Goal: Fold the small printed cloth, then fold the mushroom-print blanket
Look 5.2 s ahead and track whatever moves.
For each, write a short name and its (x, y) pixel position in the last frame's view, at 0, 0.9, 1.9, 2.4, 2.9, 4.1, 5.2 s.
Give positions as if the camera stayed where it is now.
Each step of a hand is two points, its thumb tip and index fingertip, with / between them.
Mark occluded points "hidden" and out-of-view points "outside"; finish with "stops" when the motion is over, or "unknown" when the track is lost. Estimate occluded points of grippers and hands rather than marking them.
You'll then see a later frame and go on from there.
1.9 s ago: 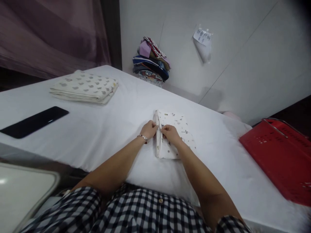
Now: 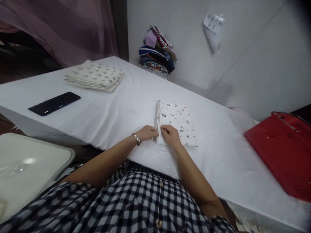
left hand: (158, 135)/(155, 136) (158, 120)/(156, 123) (158, 113)/(156, 117) (161, 120)/(154, 126) (156, 126)/(153, 128) (162, 106)/(158, 109) (160, 101)/(157, 104)

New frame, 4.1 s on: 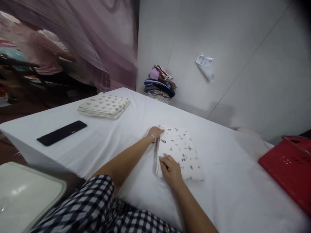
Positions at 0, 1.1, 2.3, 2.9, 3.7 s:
left hand: (164, 131)/(161, 133) (163, 126)/(160, 129) (177, 140)/(174, 131) (176, 139)/(175, 132) (157, 146)/(158, 146)
right hand: (163, 163)/(158, 160) (164, 162)/(158, 159) (185, 151)/(184, 145) (170, 159)/(172, 148) (156, 164)/(159, 151)

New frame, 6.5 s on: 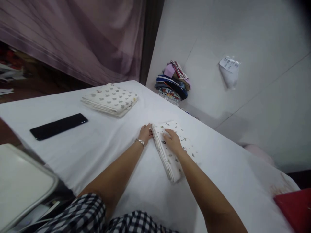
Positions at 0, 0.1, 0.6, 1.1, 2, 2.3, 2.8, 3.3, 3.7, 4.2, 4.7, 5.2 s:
small white printed cloth: (176, 149) (176, 149) (176, 148) (175, 148) (176, 149) (176, 146) (174, 145) (175, 148) (175, 148) (174, 147) (172, 161) (174, 164)
right hand: (164, 134)/(164, 130) (160, 134)/(161, 128) (155, 130)/(159, 125) (157, 129)/(159, 124) (154, 132)/(158, 123) (153, 140)/(157, 128) (164, 179)/(165, 162) (182, 183)/(179, 180) (181, 174)/(174, 179) (181, 173)/(178, 170) (202, 196)/(193, 190) (195, 206)/(196, 196)

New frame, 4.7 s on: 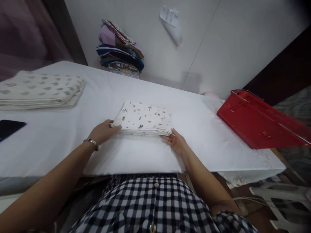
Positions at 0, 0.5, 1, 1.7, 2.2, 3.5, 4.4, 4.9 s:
left hand: (121, 126)/(115, 122) (168, 134)/(169, 128) (167, 128)/(168, 128) (165, 133)/(169, 132) (164, 133)/(168, 129) (126, 124)/(118, 120) (128, 121)/(122, 112) (141, 123)/(137, 115)
right hand: (172, 129)/(167, 130) (169, 135)/(169, 131) (167, 130)/(167, 129) (169, 135)/(170, 131) (169, 133)/(168, 131) (168, 133)/(167, 131) (168, 133)/(173, 124) (152, 126)/(156, 118)

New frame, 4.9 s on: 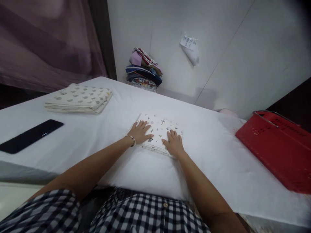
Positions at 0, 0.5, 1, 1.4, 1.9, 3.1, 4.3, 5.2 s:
small white printed cloth: (159, 134) (159, 135) (156, 136) (159, 138) (157, 135) (168, 140) stops
left hand: (153, 135)/(151, 126) (158, 125)/(155, 117) (156, 123)/(153, 116) (154, 124)/(152, 117) (144, 120)/(139, 116) (147, 143)/(141, 133) (145, 129)/(144, 131) (144, 125)/(143, 128)

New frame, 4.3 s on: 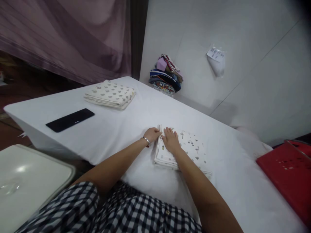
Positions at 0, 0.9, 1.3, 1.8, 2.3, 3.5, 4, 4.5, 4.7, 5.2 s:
small white printed cloth: (182, 150) (182, 149) (181, 149) (180, 148) (179, 149) (178, 148) (179, 148) (187, 138) (188, 138) (191, 139)
left hand: (161, 133)/(160, 134) (161, 128)/(159, 131) (160, 125)/(159, 130) (163, 125)/(161, 124) (171, 134)/(169, 127) (165, 128)/(158, 120) (168, 127)/(162, 126) (176, 124)/(171, 116) (175, 130)/(170, 119) (174, 140)/(174, 137)
right hand: (163, 135)/(164, 129) (163, 136)/(164, 129) (162, 136)/(163, 129) (162, 136)/(163, 129) (168, 136)/(166, 129) (200, 146)/(200, 150) (201, 147)/(200, 147) (210, 143)/(210, 143) (212, 149)/(212, 148) (210, 153)/(212, 151)

